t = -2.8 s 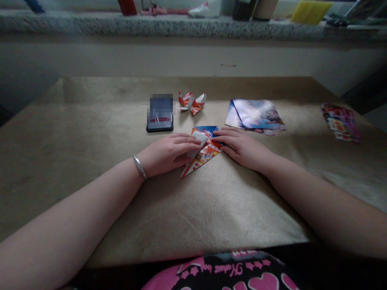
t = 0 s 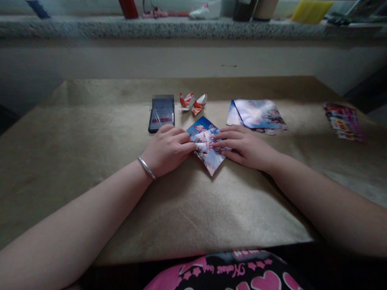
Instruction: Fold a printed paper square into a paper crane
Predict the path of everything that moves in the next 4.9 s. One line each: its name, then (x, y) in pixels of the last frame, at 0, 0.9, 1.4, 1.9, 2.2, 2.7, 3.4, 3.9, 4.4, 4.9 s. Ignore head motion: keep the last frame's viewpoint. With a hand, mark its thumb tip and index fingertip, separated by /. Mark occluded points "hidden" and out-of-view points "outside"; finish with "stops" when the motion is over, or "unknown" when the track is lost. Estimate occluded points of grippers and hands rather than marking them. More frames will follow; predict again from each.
blue and orange printed paper square: (206, 145) (208, 145) (206, 135) (206, 137) (208, 137) (209, 144) (209, 147) (208, 146) (206, 144) (206, 141)
left hand: (195, 150)/(194, 149) (186, 154)/(190, 147) (179, 146)/(177, 149) (187, 145)/(176, 150) (185, 146)/(176, 149) (196, 156)/(198, 154) (200, 164)/(207, 152) (203, 166)/(212, 154) (205, 169)/(215, 157) (208, 168)/(215, 157)
right hand: (222, 154)/(213, 148) (232, 153)/(220, 145) (235, 141)/(231, 144) (226, 142)/(235, 144) (233, 142)/(237, 144) (237, 145)/(234, 147) (231, 151)/(225, 150) (228, 151)/(223, 152) (224, 147)/(221, 149) (225, 139)/(222, 137)

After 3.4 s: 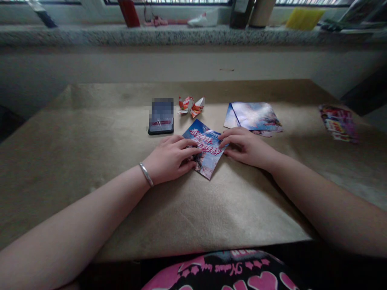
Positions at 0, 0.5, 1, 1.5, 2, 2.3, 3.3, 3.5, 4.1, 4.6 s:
blue and orange printed paper square: (204, 147) (204, 146) (202, 145) (201, 143) (203, 142) (203, 143) (204, 143) (203, 140) stops
left hand: (196, 163)/(203, 152) (199, 166)/(207, 155) (201, 169)/(210, 157) (203, 167)/(211, 157) (205, 167)/(212, 157) (204, 168)/(212, 157) (209, 171)/(211, 152) (207, 170)/(210, 155) (206, 160)/(211, 148) (207, 160)/(208, 153)
right hand: (225, 151)/(220, 150) (222, 151)/(217, 152) (219, 147)/(216, 149) (220, 140)/(217, 139) (222, 135)/(220, 135) (221, 135)/(223, 133) (218, 135)/(222, 137) (217, 134)/(224, 140) (217, 137)/(222, 137) (217, 140)/(221, 136)

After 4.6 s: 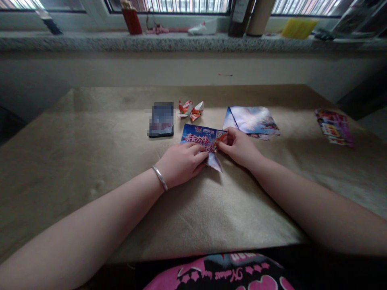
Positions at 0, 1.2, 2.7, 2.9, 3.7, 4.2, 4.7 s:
left hand: (206, 163)/(208, 157) (202, 149)/(203, 145) (205, 149)/(202, 149) (204, 149)/(202, 150) (202, 148)/(199, 148) (206, 150)/(204, 151) (206, 151)/(205, 152)
right hand: (216, 144)/(219, 140) (218, 147)/(209, 149) (215, 149)/(212, 149) (216, 149)/(214, 146) (217, 146)/(217, 146) (215, 150)/(213, 149) (213, 153)/(212, 154)

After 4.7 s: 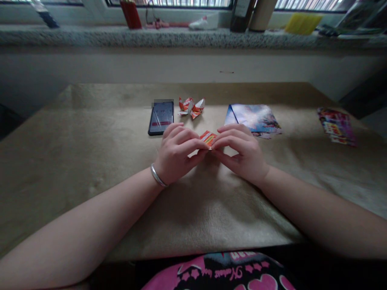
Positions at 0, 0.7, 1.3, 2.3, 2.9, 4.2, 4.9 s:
left hand: (208, 149)/(206, 150) (209, 151)/(206, 153) (209, 152)/(205, 155) (207, 152)/(201, 156) (207, 151)/(203, 148) (200, 153)/(208, 138) (199, 151)/(192, 156)
right hand: (215, 151)/(214, 152) (215, 153)/(213, 154) (216, 153)/(214, 154) (219, 150)/(217, 152) (222, 146)/(221, 147) (221, 145)/(214, 139) (224, 151)/(217, 152)

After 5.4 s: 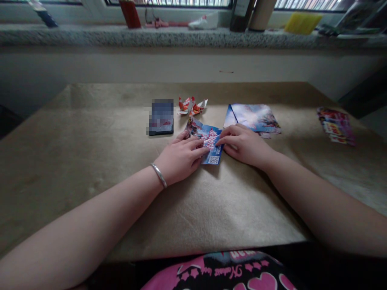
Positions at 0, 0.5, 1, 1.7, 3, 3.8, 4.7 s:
left hand: (203, 157)/(210, 151) (204, 160)/(213, 152) (204, 160)/(213, 152) (203, 162)/(212, 156) (205, 162)/(215, 157) (204, 164)/(209, 159) (204, 164)/(211, 129)
right hand: (224, 147)/(216, 146) (223, 141)/(216, 140) (217, 142)/(214, 142) (219, 139)/(217, 139) (220, 131)/(225, 122) (218, 141)/(222, 140) (216, 146)/(216, 146)

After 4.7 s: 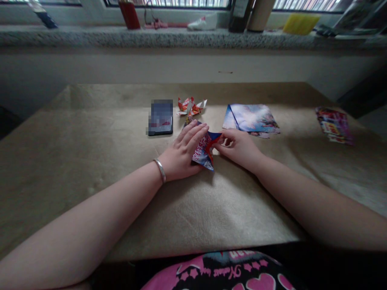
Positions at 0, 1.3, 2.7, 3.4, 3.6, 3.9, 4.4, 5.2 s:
blue and orange printed paper square: (204, 147) (203, 143) (205, 140) (204, 140) (204, 138) (203, 137) (205, 137) (206, 139)
left hand: (203, 164)/(210, 129) (204, 154)/(207, 127) (205, 147)/(209, 136) (205, 147)/(206, 143) (205, 145)/(207, 143) (205, 145)/(208, 144) (205, 143)/(206, 139) (201, 136)/(202, 135)
right hand: (215, 146)/(215, 146) (213, 144)/(208, 142) (211, 145)/(210, 146) (213, 145)/(212, 143) (214, 144)/(214, 141) (214, 143)/(214, 144) (217, 140)/(215, 140) (219, 137)/(219, 132)

